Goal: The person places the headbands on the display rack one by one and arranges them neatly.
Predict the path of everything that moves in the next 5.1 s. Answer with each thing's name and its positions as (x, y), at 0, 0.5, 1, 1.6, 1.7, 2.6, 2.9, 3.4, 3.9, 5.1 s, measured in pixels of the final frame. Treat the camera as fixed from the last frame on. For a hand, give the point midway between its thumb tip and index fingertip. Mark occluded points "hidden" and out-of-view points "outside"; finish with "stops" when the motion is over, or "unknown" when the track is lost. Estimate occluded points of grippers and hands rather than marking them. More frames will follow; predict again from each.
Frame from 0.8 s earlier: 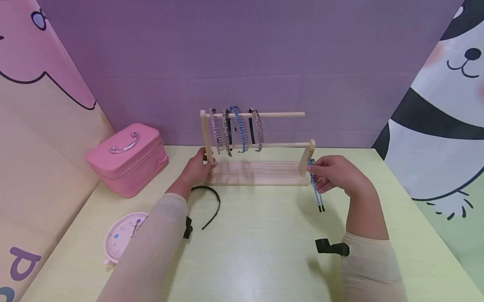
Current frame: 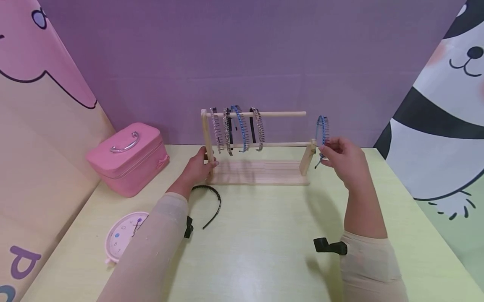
blue beaded headband: (323, 136) (318, 120) (291, 122) (272, 126) (272, 126) (271, 125) (271, 124) (270, 127) stops
right hand: (328, 144) (323, 135) (300, 137) (282, 140) (281, 140) (281, 143) (281, 143) (279, 140) (286, 142) (232, 218)

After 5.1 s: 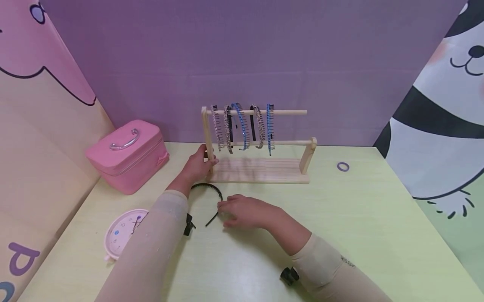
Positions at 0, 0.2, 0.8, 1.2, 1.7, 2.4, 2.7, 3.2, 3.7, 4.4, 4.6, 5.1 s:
black headband with purple beads: (210, 196) (217, 199) (277, 202) (280, 199) (299, 193) (322, 180) (333, 168) (335, 136) (327, 118) (307, 109) (296, 112) (286, 123)
right hand: (232, 216) (243, 210) (282, 212) (293, 209) (302, 194) (332, 180) (342, 170) (343, 147) (334, 133) (314, 125) (305, 128) (294, 135)

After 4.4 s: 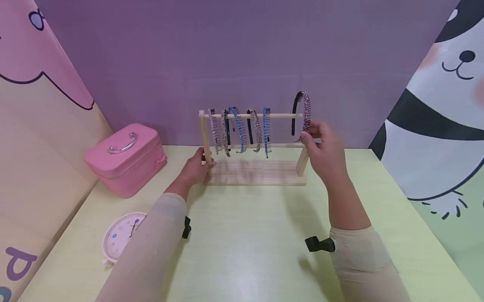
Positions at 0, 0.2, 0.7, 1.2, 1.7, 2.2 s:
black headband with purple beads: (302, 112) (292, 115) (283, 126) (282, 127) stops
right hand: (310, 128) (301, 131) (291, 138) (292, 140) (299, 145) unknown

